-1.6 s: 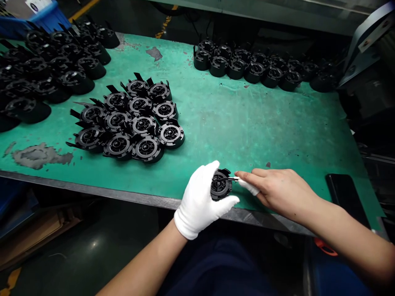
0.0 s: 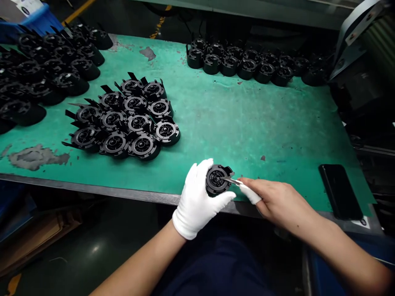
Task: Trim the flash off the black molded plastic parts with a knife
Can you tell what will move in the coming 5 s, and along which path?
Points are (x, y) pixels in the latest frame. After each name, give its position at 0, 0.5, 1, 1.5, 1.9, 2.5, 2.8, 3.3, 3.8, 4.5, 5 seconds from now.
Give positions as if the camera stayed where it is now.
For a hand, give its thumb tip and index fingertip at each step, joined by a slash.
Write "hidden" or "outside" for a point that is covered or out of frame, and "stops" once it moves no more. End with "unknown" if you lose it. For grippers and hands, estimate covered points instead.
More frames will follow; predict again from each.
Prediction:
craft knife: (236, 183) (234, 190) (228, 165) (232, 183) (233, 191) (227, 184) (229, 183) (231, 177) (236, 191) (229, 180) (233, 192)
round black molded plastic part: (217, 179) (217, 181) (213, 180) (213, 180) (212, 180) (213, 183) (214, 182) (214, 182) (216, 183) (209, 174) (213, 181)
left hand: (234, 195)/(214, 162) (236, 198)/(215, 165) (224, 213)/(203, 182) (225, 198)/(210, 161) (230, 198)/(210, 166) (231, 197)/(209, 169) (230, 197)/(208, 168) (231, 195)/(209, 169) (234, 195)/(212, 172) (218, 196)/(215, 159) (231, 198)/(212, 167)
right hand: (254, 195)/(237, 182) (251, 204)/(234, 188) (237, 183)/(228, 176) (245, 196)/(233, 186) (247, 206)/(233, 193) (242, 195)/(230, 183) (242, 194)/(233, 180) (244, 191)/(234, 179) (251, 201)/(242, 190) (247, 187)/(232, 177) (248, 203)/(235, 193)

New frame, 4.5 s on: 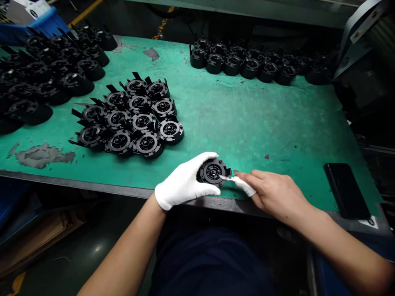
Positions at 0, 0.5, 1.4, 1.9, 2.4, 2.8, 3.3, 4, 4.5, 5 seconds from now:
craft knife: (233, 178) (237, 191) (234, 190) (233, 193) (237, 181) (233, 176) (232, 179) (236, 187) (236, 191) (234, 190)
round black molded plastic part: (213, 172) (218, 179) (219, 178) (221, 179) (213, 175) (217, 177) (218, 178) (217, 180) (221, 179) (220, 180)
left hand: (222, 194)/(219, 157) (236, 196)/(216, 164) (236, 196)/(214, 163) (232, 197)/(216, 160) (224, 186)/(208, 151) (227, 186)/(212, 156) (228, 184)/(212, 158) (226, 190)/(216, 159) (229, 193)/(227, 160) (228, 195)/(230, 162)
right hand: (251, 185)/(236, 175) (253, 202)/(239, 191) (249, 203)/(233, 190) (251, 205)/(231, 198) (253, 190)/(238, 181) (249, 184)/(237, 173) (247, 187)/(235, 176) (249, 196)/(238, 189) (251, 200)/(236, 195) (252, 195)/(241, 197)

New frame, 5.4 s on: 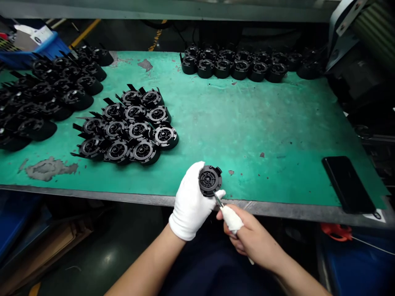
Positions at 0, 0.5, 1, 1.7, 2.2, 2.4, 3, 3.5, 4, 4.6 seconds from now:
craft knife: (222, 208) (218, 228) (274, 207) (221, 173) (222, 168) (223, 161) (237, 209) (223, 212) (222, 211) (245, 211)
round black molded plastic part: (210, 180) (210, 181) (209, 181) (199, 174) (199, 173) (199, 174) (209, 205) (212, 210) (212, 210) (229, 228)
left hand: (220, 191)/(203, 164) (224, 192)/(203, 165) (218, 191)/(203, 166) (214, 180)/(191, 156) (213, 179)/(191, 156) (213, 180)/(192, 157) (204, 202)/(202, 181) (216, 212)/(212, 198) (220, 217)/(211, 199) (229, 270)/(210, 199)
right hand: (228, 221)/(219, 217) (212, 219)/(209, 227) (273, 207)/(262, 225) (231, 175)/(221, 170) (235, 168)/(224, 162) (238, 163)/(228, 157) (218, 217)/(212, 199) (232, 218)/(225, 231) (228, 214)/(227, 230) (227, 223)/(216, 206)

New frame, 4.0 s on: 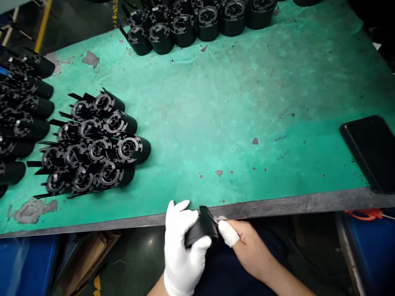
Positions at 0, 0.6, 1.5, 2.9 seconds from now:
craft knife: (215, 221) (236, 228) (209, 229) (210, 229)
round black molded plastic part: (201, 228) (218, 256) (187, 233) (191, 235)
left hand: (208, 239)/(196, 217) outside/(182, 237) (199, 232)/(193, 222) (202, 235)/(205, 239)
right hand: (221, 225)/(224, 242) (215, 251)/(200, 229) (214, 239)/(200, 236) (216, 235)/(210, 243)

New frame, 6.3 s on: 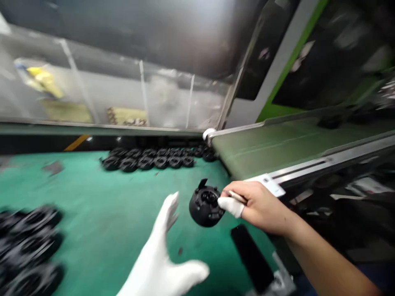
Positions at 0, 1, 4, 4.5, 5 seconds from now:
craft knife: (237, 197) (199, 279) (339, 112) outside outside
round black molded plastic part: (206, 205) outside hidden hidden hidden
round black molded plastic part: hidden hidden (301, 108) outside outside
left hand: (200, 219)/(184, 194) outside unknown
right hand: (224, 201)/(227, 207) (184, 295)/(188, 278) (322, 118)/(315, 115) outside outside/(175, 295)

